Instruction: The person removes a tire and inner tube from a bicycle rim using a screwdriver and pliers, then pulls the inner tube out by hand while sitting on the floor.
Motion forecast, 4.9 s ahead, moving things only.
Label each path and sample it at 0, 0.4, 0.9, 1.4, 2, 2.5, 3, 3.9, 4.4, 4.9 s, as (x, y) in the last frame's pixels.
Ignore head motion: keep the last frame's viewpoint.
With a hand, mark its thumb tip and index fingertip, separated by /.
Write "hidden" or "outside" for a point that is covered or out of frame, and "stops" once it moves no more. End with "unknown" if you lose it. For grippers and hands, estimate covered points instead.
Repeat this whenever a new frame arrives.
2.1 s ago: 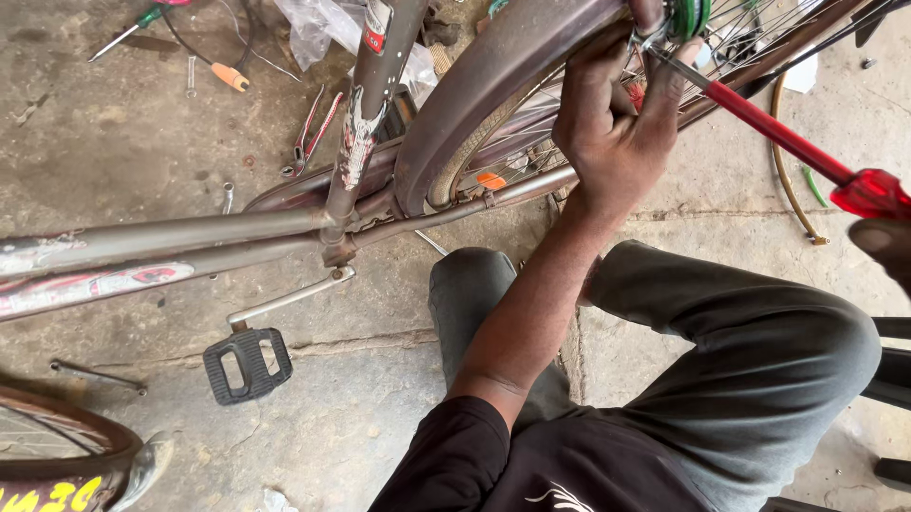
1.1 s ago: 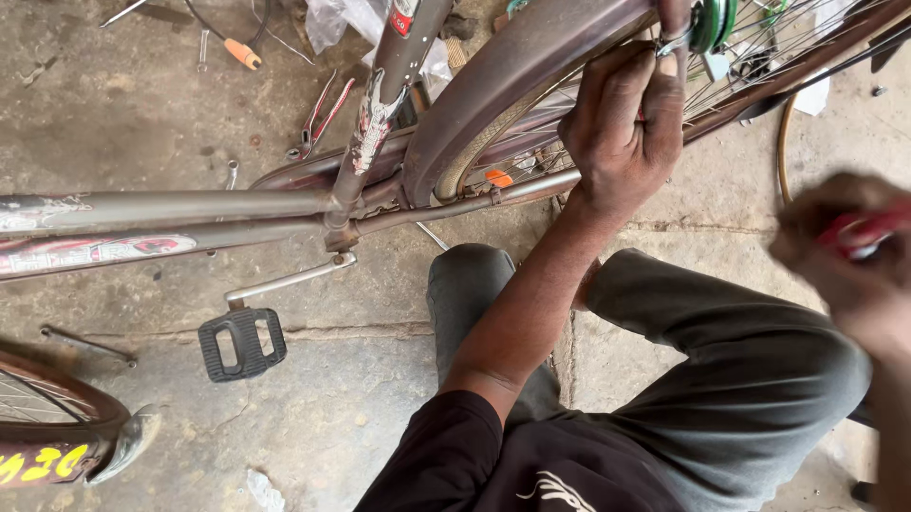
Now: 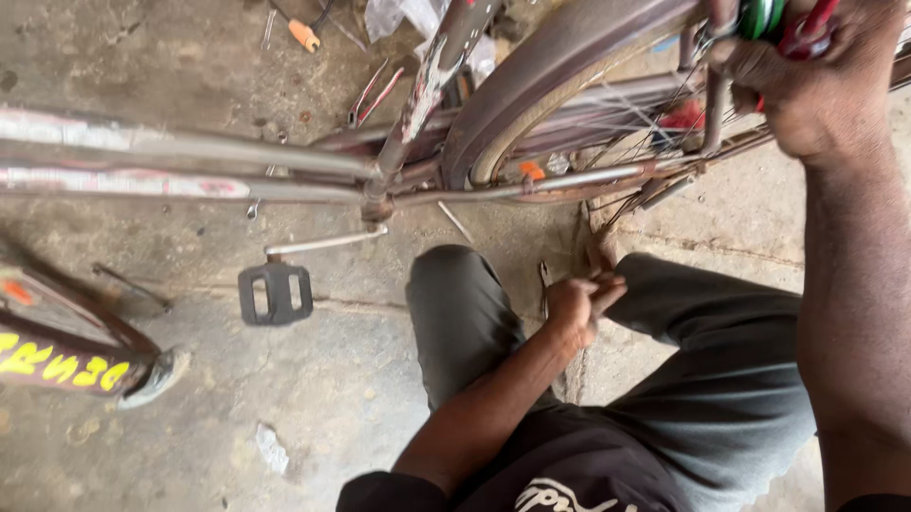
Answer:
red-handled screwdriver: (814, 23) (811, 24) (817, 23) (820, 17) (820, 17) (823, 16) (738, 283) (881, 194) stops
left hand: (592, 272)/(601, 262) (601, 250)/(612, 236) (638, 112)/(646, 91) (682, 64)/(686, 44) (697, 83)/(695, 33) (713, 81)/(703, 27) (721, 60)/(702, 39) (710, 69)/(698, 36) (723, 68)/(699, 39) (724, 63)/(694, 36)
right hand: (716, 35)/(730, 41) (705, 36)/(725, 41) (712, 43)/(735, 52) (704, 51)/(726, 56) (708, 49)/(728, 57) (722, 50)/(735, 52) (722, 281)/(720, 295) outside outside (883, 252)/(902, 255)

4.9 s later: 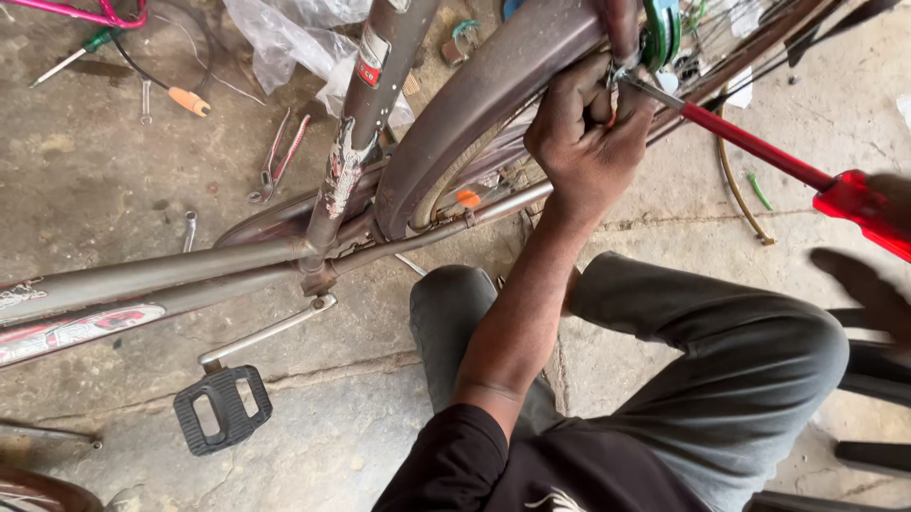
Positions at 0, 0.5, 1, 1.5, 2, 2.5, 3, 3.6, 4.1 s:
red-handled screwdriver: (797, 169) (809, 167) (794, 161) (788, 170) (779, 192) (765, 217) (775, 209) (773, 189) (792, 181)
left hand: (642, 83)/(611, 63) (643, 82)/(619, 62) (634, 88)/(616, 71) (638, 87)/(611, 56) (650, 101)/(602, 85) (630, 113)/(607, 112) (634, 124)/(610, 127) (652, 99)/(617, 104) (652, 92)/(612, 93)
right hand: (812, 228)/(825, 224) (808, 232)/(822, 218) (803, 243)/(821, 215) (813, 248)/(827, 198) (832, 250)/(856, 205) (783, 259)/(783, 204) (778, 233)/(788, 182) (798, 220)/(808, 173) (787, 241)/(795, 192)

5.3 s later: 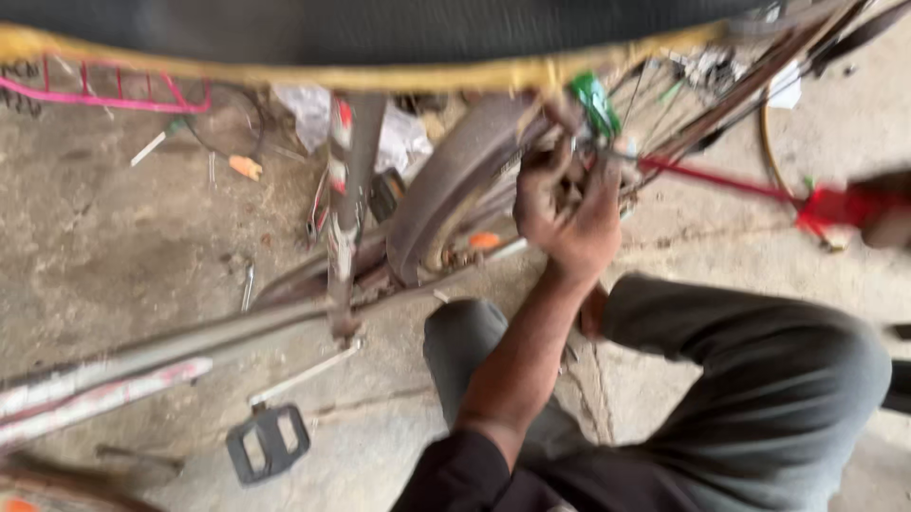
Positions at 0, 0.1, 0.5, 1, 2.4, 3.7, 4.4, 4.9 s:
red-handled screwdriver: (780, 195) (784, 196) (796, 185) (784, 195) (534, 333) stops
metal pliers: hidden hidden hidden hidden (549, 317) (605, 287) (630, 276) (588, 187)
left hand: (608, 138)/(576, 142) (609, 152)/(575, 152) (595, 170)/(563, 152) (606, 173)/(576, 155) (622, 144)/(627, 137) (562, 155)/(597, 149) (550, 167)/(600, 137) (555, 163)/(578, 164)
right hand: (787, 260)/(789, 212) (794, 250)/(795, 202) (790, 221)/(787, 178) (805, 197)/(799, 155) (543, 340)/(549, 322) (622, 315)/(605, 311) (631, 322)/(615, 301) (593, 254)/(573, 203)

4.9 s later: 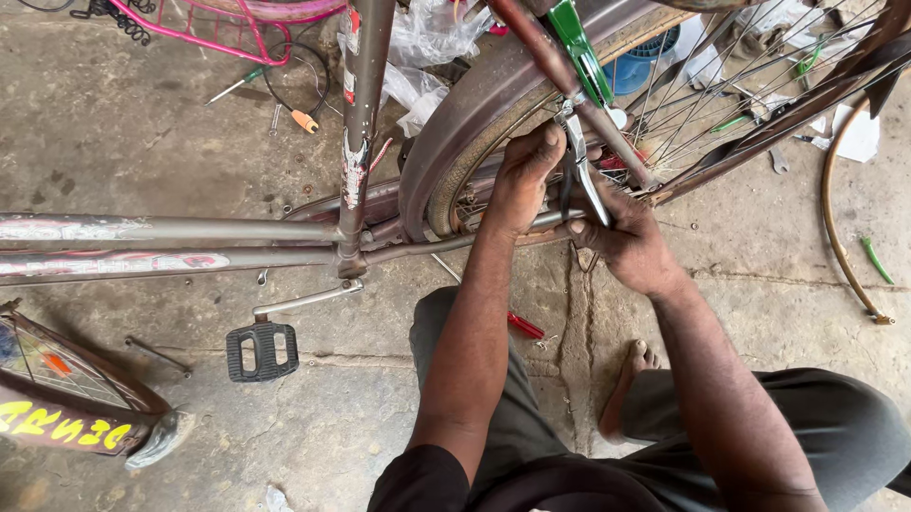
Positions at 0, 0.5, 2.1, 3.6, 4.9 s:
metal pliers: (578, 164) (588, 157) (562, 240) (574, 195) (582, 171)
left hand: (549, 134)/(577, 145) (555, 141)/(584, 136) (532, 135)/(541, 126) (553, 148)/(563, 145) (561, 153)/(570, 129)
right hand: (569, 225)/(561, 176) (581, 202)/(579, 206) (554, 306)/(551, 269) (570, 233)/(551, 244) (564, 197)/(575, 150)

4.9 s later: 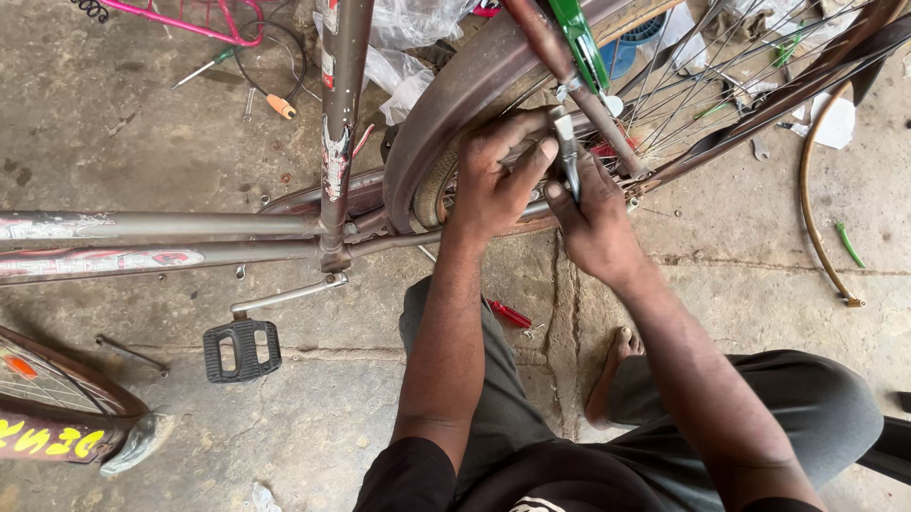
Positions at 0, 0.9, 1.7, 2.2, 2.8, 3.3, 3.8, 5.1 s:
metal pliers: (569, 159) (567, 143) (588, 254) (595, 246) (557, 228) (510, 162) (510, 152) (533, 290)
left hand: (549, 141)/(557, 116) (557, 128)/(553, 109) (557, 109)/(554, 97) (547, 109)/(535, 95) (511, 222)/(503, 216) (461, 209)/(493, 208) (447, 181)/(482, 194) outside
right hand: (551, 186)/(562, 137) (550, 164)/(565, 127) (591, 286)/(566, 271) (581, 274)/(568, 252) (553, 213)/(526, 203) (544, 132)/(498, 129) (551, 128)/(501, 115) (523, 282)/(518, 281)

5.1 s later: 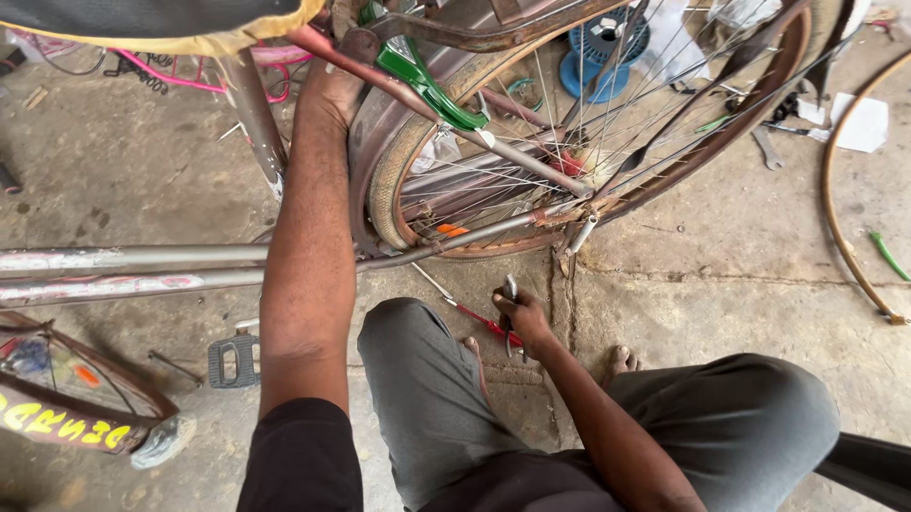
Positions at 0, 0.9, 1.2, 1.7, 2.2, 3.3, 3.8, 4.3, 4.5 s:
metal pliers: (508, 306) (509, 314) (536, 352) (480, 274) (409, 192) (443, 232) (449, 228) (387, 232) (458, 252)
left hand: (371, 41)/(373, 21) (352, 29)/(361, 21) (345, 93)/(352, 69) (363, 58)/(339, 35) (325, 25)/(343, 20) (408, 51)/(358, 49) (411, 55)/(369, 55) (404, 44)/(366, 39) (411, 45)/(363, 43)
right hand: (497, 297)/(495, 297) (499, 315)/(502, 316) (522, 347)/(526, 335) (424, 309)/(427, 267) (367, 213)/(358, 178) (406, 243)/(407, 235) (428, 232)/(419, 228) (393, 296)/(364, 270) (435, 260)/(423, 254)

